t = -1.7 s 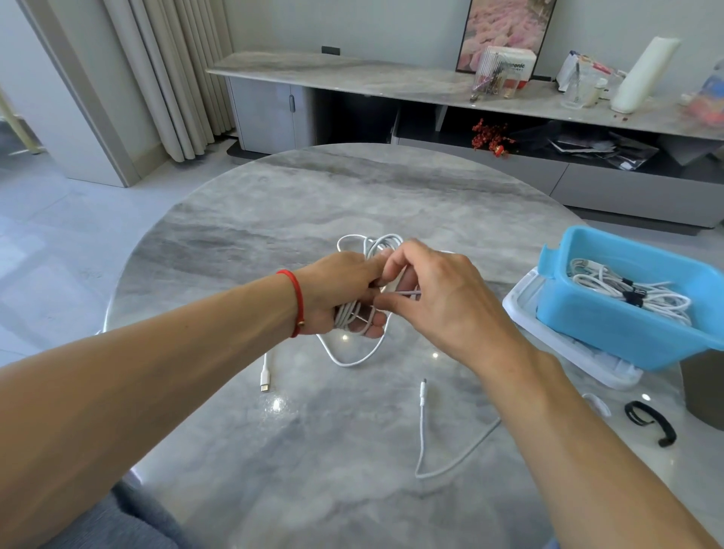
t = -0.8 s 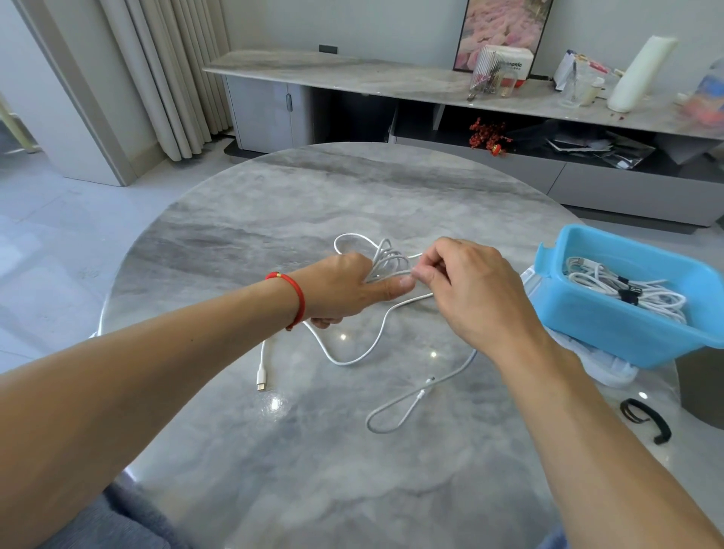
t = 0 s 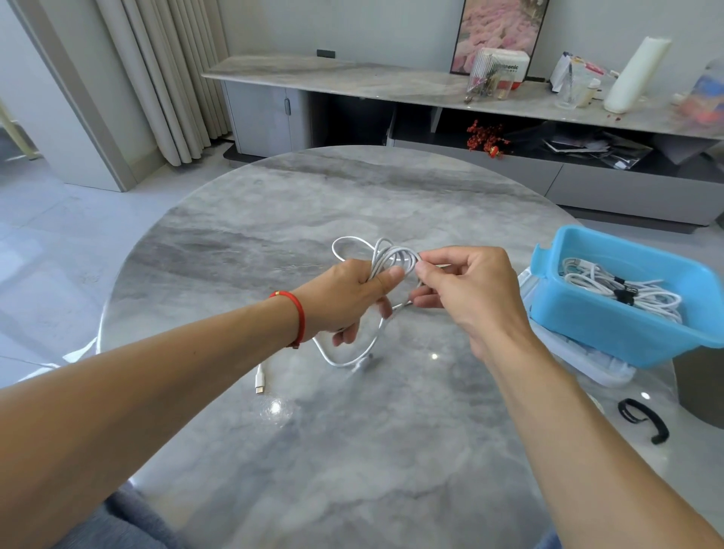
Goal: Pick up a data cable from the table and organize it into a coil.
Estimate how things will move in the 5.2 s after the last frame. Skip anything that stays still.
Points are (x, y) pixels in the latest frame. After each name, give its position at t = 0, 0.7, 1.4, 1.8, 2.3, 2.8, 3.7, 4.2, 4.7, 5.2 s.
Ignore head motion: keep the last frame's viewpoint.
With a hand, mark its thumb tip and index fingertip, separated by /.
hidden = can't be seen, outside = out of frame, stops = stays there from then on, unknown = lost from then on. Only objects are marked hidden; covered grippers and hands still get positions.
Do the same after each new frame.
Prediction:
long white data cable: (377, 269) (367, 251) (337, 231) (369, 273) (377, 276) (378, 285) (403, 279) (422, 286) (495, 290) (569, 383)
left hand: (404, 267)/(387, 309) (401, 240)/(388, 271) (369, 212)/(358, 238) (395, 285)/(369, 304) (407, 285)/(378, 295) (410, 260)/(413, 293) (443, 257)/(420, 292) (452, 295)/(438, 313) (528, 305)/(491, 325) (581, 423)/(559, 365)
right hand: (418, 265)/(418, 259) (420, 241)/(412, 245) (346, 313)/(368, 340) (391, 296)/(406, 301) (409, 275)/(429, 292) (427, 239)/(410, 269) (413, 211)/(400, 239) (461, 222)/(444, 247) (541, 218)/(510, 243) (582, 352)/(586, 353)

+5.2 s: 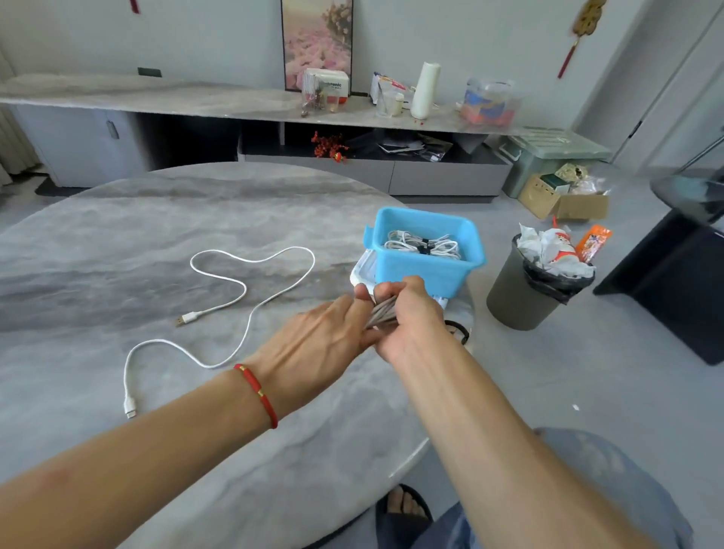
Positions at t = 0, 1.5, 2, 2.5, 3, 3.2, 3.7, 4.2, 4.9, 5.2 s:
long white data cable: (382, 312) (359, 310) (356, 314) (365, 305) (362, 315) (367, 315) (373, 307) (405, 418) (374, 355) (363, 343)
black velcro cable tie: (458, 329) (422, 327) (404, 345) (360, 322) (373, 321) (386, 333) (365, 321) (402, 380) (381, 349) (370, 336)
left hand: (383, 332)/(375, 303) (356, 314)/(342, 340) (352, 318)/(339, 340) (343, 328)/(341, 344) (366, 318)/(354, 349) (364, 297)/(361, 343) (356, 284)/(344, 328) (397, 392)/(371, 410) (372, 349)/(377, 365) (362, 340)/(370, 352)
right hand: (393, 291)/(389, 290) (427, 327)/(433, 328) (392, 334)/(392, 334) (371, 315)/(356, 312) (368, 302)/(373, 317) (369, 302)/(372, 318) (365, 349)/(346, 358) (396, 395)/(380, 380) (389, 338)/(390, 333) (380, 345)/(380, 340)

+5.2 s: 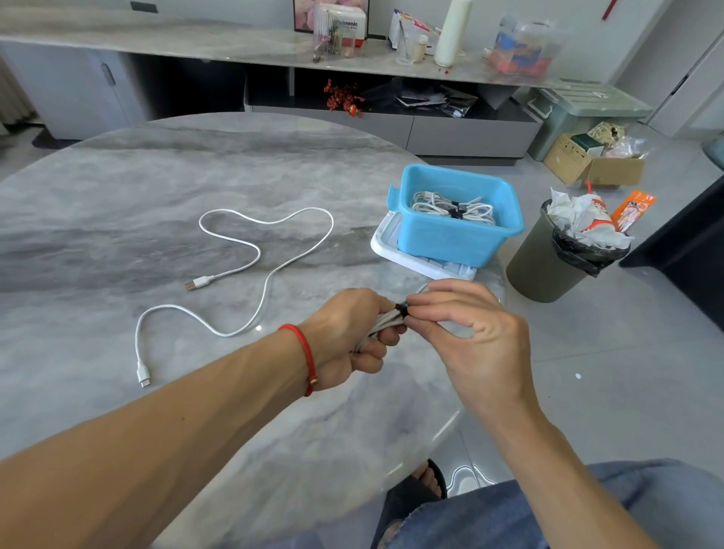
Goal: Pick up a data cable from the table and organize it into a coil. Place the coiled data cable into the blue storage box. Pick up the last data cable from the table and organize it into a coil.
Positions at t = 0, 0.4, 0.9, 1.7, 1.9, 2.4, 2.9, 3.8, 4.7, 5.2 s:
long white data cable: (394, 317) (391, 314) (417, 324) (459, 180) (457, 182) (452, 183) (441, 185) stops
short white data cable: (319, 242) (319, 242) (319, 242) (319, 242) (319, 242) (319, 242) (319, 242) (199, 233) (213, 246) (228, 237)
black velcro cable tie: (402, 309) (399, 308) (420, 323) (458, 180) (456, 182) (459, 183) (441, 185) stops
left hand: (390, 312)/(400, 326) (389, 310)/(396, 317) (407, 316)/(405, 338) (449, 178)/(443, 168) (441, 183)/(438, 168) (415, 163)/(438, 164) (182, 275)/(206, 259) (195, 251)/(211, 266) (212, 252)/(215, 266) (211, 252)/(225, 253)
right hand: (411, 318)/(411, 313) (408, 325)/(404, 312) (418, 337)/(413, 301) (466, 191)/(470, 173) (476, 188)/(471, 188) (471, 190)/(464, 192) (301, 278)/(291, 278) (186, 264)/(206, 265) (217, 248)/(234, 237) (240, 240)/(259, 215)

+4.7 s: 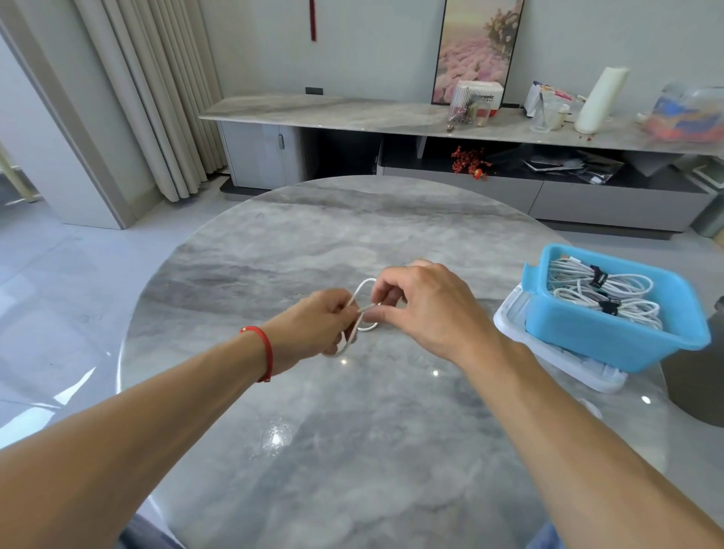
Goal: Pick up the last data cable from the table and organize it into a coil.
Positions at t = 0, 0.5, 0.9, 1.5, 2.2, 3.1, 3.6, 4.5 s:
short white data cable: (358, 308) (369, 301) (365, 310) (339, 296) (348, 325) (365, 301) (366, 312) (341, 318)
left hand: (353, 311)/(354, 325) (353, 312)/(364, 315) (362, 302)/(373, 305) (348, 284)/(358, 291) (367, 317)/(368, 340) (358, 281)/(369, 316) (372, 289)/(376, 317) (351, 291)/(354, 322)
right hand: (362, 312)/(376, 303) (379, 305)/(399, 284) (381, 281)/(384, 283) (367, 314)/(367, 322) (347, 339)/(364, 327) (388, 285)/(392, 292) (381, 272)/(386, 279) (345, 318)/(375, 327)

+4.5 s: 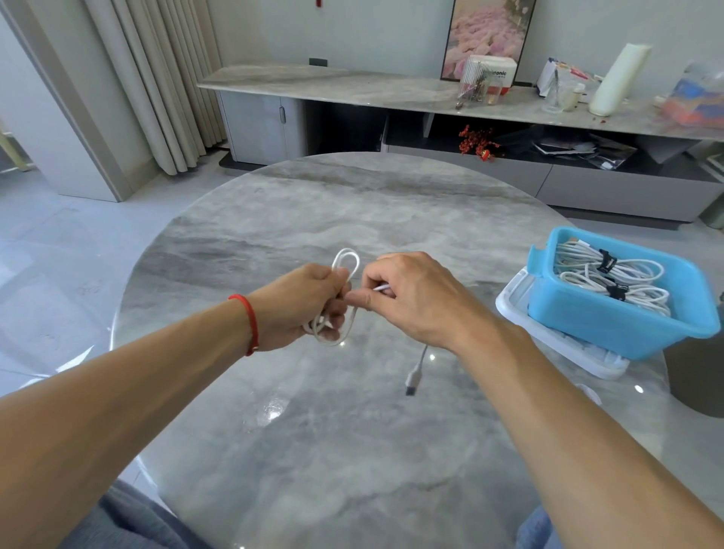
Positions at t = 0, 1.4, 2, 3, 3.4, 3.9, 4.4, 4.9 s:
short white data cable: (339, 294) (370, 271) (365, 266) (329, 267) (351, 268) (397, 299) (510, 312) (484, 339)
left hand: (351, 268)/(353, 300) (373, 261)/(372, 295) (379, 258)/(378, 294) (343, 236)/(344, 262) (371, 250)/(365, 275) (418, 311)/(399, 332) (501, 322)/(462, 315) (475, 342)/(451, 357)
right hand: (343, 294)/(374, 304) (383, 248)/(386, 283) (383, 242)/(374, 257) (351, 287)/(356, 300) (380, 241)/(379, 254) (413, 293)/(406, 287) (523, 313)/(523, 303) (581, 380)/(606, 405)

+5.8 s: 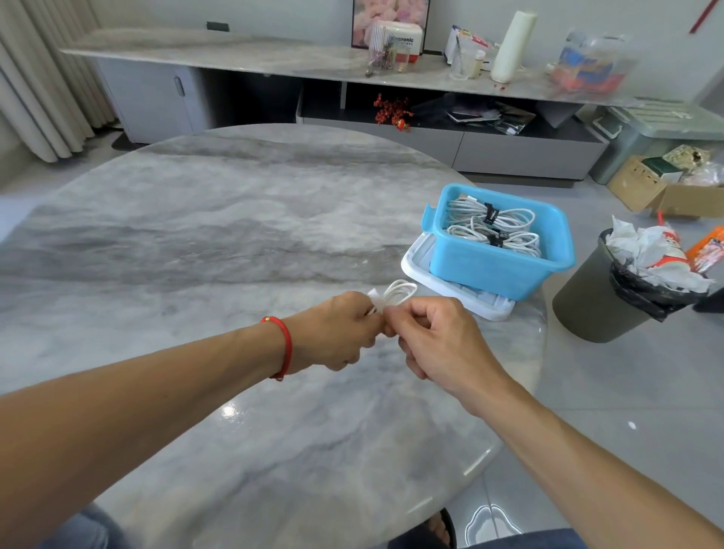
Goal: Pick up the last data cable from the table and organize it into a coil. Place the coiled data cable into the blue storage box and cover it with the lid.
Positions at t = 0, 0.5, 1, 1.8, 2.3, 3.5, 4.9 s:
short white data cable: (385, 300) (384, 298) (420, 339) (412, 368) (397, 347) (403, 319) (482, 205)
white velcro cable tie: (377, 300) (382, 302) (400, 343) (395, 341) (392, 341) (404, 318) (483, 205)
blue storage box: (497, 242) (497, 242) (497, 242) (497, 242) (497, 242) (497, 242) (480, 218)
left hand: (381, 319)/(380, 336) (380, 293)/(383, 325) (403, 306)/(383, 338) (405, 361)/(393, 375) (393, 335)/(388, 349) (396, 322)/(390, 329) (457, 166)/(448, 179)
right hand: (390, 306)/(391, 336) (389, 302)/(385, 332) (404, 361)/(388, 351) (399, 345)/(409, 346) (390, 332)/(398, 337) (388, 329)/(392, 310) (532, 191)/(535, 201)

